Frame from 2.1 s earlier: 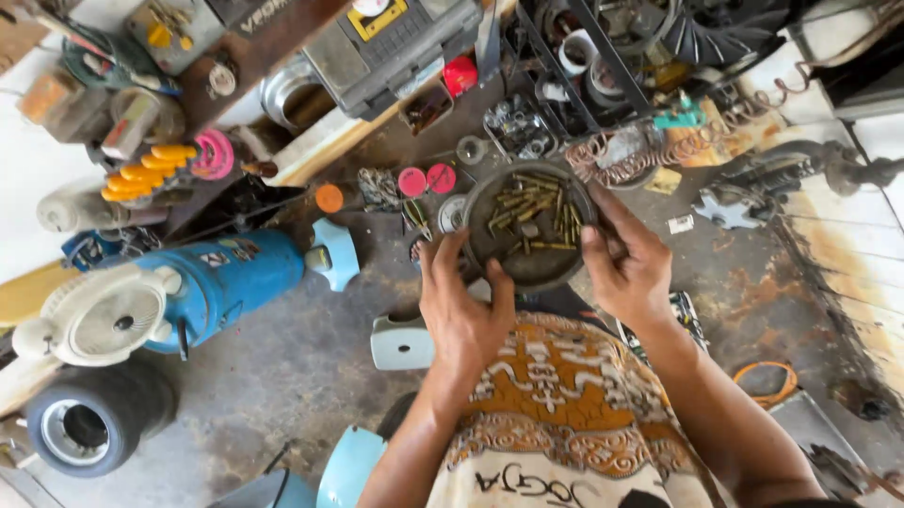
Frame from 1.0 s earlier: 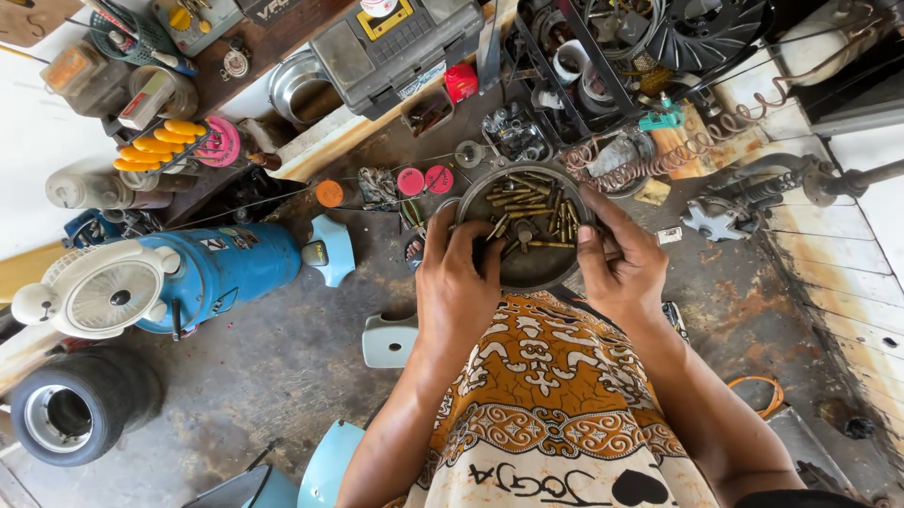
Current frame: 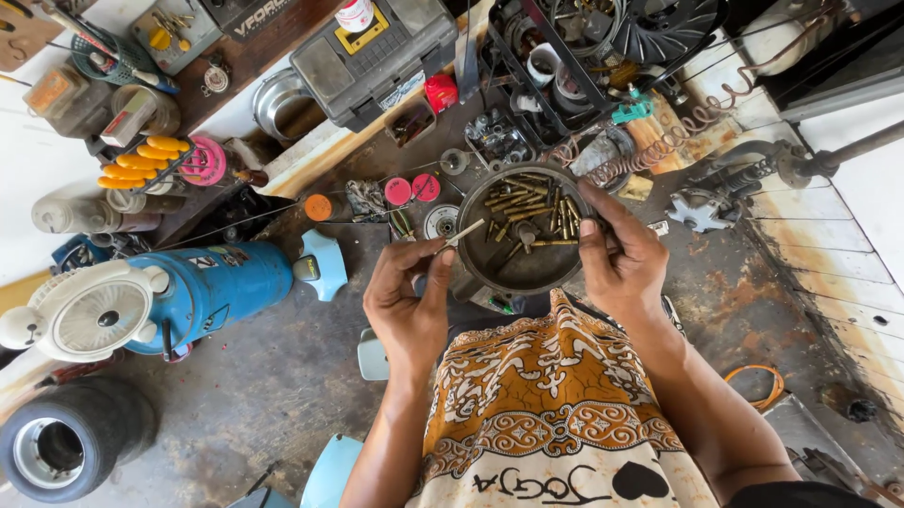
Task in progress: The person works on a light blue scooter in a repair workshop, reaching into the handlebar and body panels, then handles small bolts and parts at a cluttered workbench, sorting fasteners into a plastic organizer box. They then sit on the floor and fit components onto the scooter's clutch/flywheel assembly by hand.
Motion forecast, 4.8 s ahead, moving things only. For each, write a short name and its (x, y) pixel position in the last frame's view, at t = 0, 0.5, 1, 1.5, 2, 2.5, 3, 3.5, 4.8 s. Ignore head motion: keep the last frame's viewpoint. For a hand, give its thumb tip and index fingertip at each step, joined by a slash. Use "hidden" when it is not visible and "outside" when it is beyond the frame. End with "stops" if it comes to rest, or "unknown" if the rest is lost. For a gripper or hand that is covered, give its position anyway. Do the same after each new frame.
round metal dish of brass parts: (525, 229) (526, 232) (530, 240) (539, 253) (539, 248) (537, 248) (530, 249) (528, 250) (521, 246)
left hand: (447, 253)/(442, 244) (452, 250)/(448, 234) (458, 254)/(475, 242) (506, 241)/(524, 206) (496, 260)/(509, 238) (491, 258)/(498, 232) (498, 267)/(485, 241) (501, 265)/(493, 231) (415, 250)/(444, 220)
right hand: (590, 222)/(584, 188) (593, 221)/(586, 188) (595, 224)/(584, 193) (595, 231)/(587, 201) (605, 230)/(592, 201) (597, 229)/(583, 201) (586, 226)/(569, 196) (584, 223)/(567, 195) (579, 219)/(558, 192)

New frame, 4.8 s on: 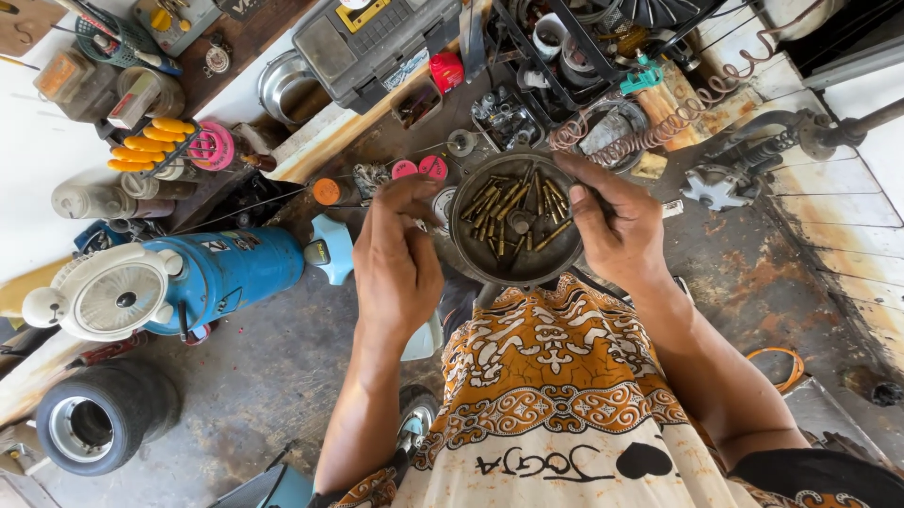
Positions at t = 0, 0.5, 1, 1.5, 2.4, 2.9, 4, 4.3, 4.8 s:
round metal dish of brass parts: (518, 219) (516, 218) (517, 219) (518, 220) (499, 201) (426, 170) (364, 142) (429, 105) (493, 35)
left hand: (406, 221)/(434, 188) (454, 222)/(473, 203) (486, 218)/(489, 201) (487, 208)/(487, 198) (472, 208)/(451, 188) (401, 179)/(394, 160) (352, 163)/(346, 147) (373, 148)/(367, 143) (449, 82)/(431, 82)
right hand: (579, 191)/(557, 162) (574, 191)/(556, 164) (577, 188)/(554, 165) (574, 190)/(553, 160) (545, 190)/(535, 160) (458, 190)/(467, 190) (405, 168)/(420, 156) (454, 126)/(469, 122) (514, 50)/(515, 48)

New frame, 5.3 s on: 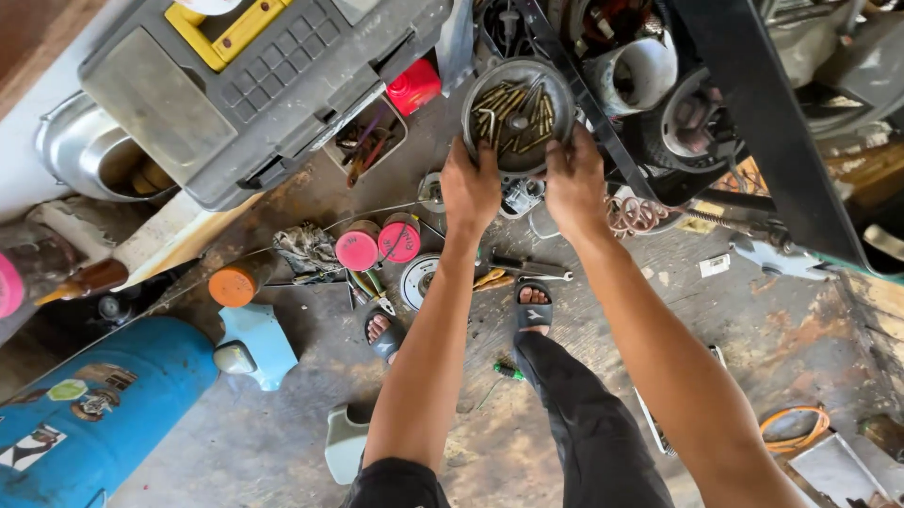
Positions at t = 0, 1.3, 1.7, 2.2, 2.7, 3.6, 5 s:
round metal dish of brass parts: (517, 117) hidden outside stops
left hand: (487, 141)/(482, 144) (522, 51)/(492, 19) outside outside outside outside outside
right hand: (551, 143)/(551, 123) (608, 61)/(620, 42) outside outside unknown

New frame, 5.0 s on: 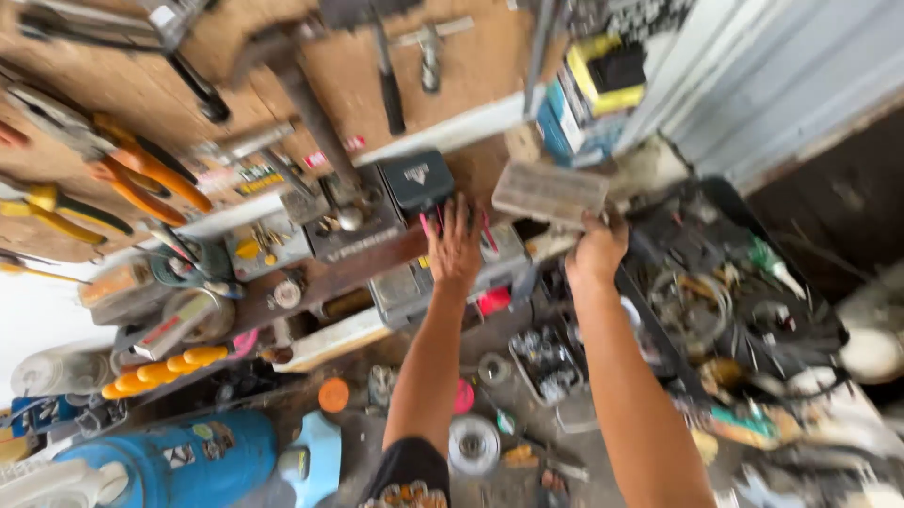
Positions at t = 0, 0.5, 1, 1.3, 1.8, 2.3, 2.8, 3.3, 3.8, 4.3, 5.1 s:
red multimeter with leads: (446, 222) (436, 253) hidden hidden hidden hidden hidden hidden hidden hidden hidden
clear plastic organizer box: (551, 195) (563, 354) outside outside outside outside outside outside outside outside outside
left hand: (470, 232)/(478, 205) (446, 342)/(444, 311) outside outside outside outside outside outside outside outside outside
right hand: (585, 210)/(608, 205) (629, 378)/(644, 354) outside outside outside outside outside outside outside outside outside

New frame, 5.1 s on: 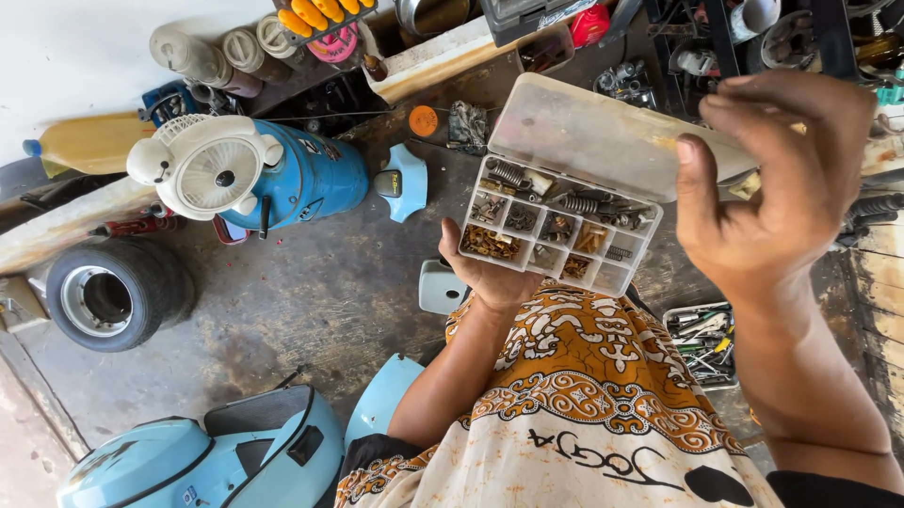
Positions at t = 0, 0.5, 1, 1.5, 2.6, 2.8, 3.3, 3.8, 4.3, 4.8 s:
left hand: (448, 226)/(505, 183) (444, 225)/(494, 183) (447, 223)/(496, 183) (450, 216)/(506, 175) (448, 204)/(506, 169) (445, 205)/(505, 169) (446, 209)/(503, 172) (441, 217)/(495, 179) (436, 221)/(489, 182) (440, 228)/(474, 195)
right hand: (683, 124)/(711, 108) (703, 163)/(704, 159) (688, 180)/(683, 177) (696, 192)/(690, 185) (658, 235)/(652, 222) (610, 274)/(613, 253) (602, 287)/(607, 255) (623, 268)/(663, 216) (630, 263)/(661, 233) (620, 272)/(635, 241)

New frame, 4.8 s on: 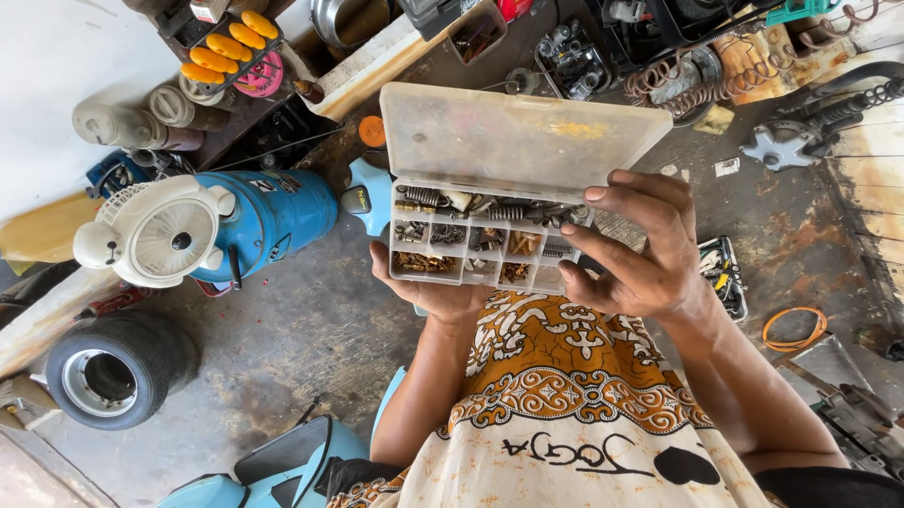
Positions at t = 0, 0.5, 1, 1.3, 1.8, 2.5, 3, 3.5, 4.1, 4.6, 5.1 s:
clear plastic organizer box: (492, 233) (499, 228) (500, 228) (501, 232) (502, 232) (513, 234) (511, 232) (505, 226) (507, 224) (505, 225) (496, 225)
left hand: (380, 251)/(408, 210) (379, 251)/(422, 199) (387, 256)/(430, 194) (386, 260)/(436, 194) (403, 257)/(448, 208) (419, 262)/(455, 220) (415, 253)/(459, 210) (408, 247)/(458, 200) (407, 246)/(454, 199) (405, 246)/(451, 202) (401, 247)/(444, 202)
right hand: (558, 267)/(567, 231) (531, 261)/(527, 209) (531, 255)/(523, 199) (530, 266)/(529, 208) (496, 257)/(498, 201) (474, 264)/(468, 212) (492, 252)/(485, 203) (512, 236)/(496, 202) (533, 230)/(504, 208) (517, 260)/(498, 238) (486, 297)/(475, 244)

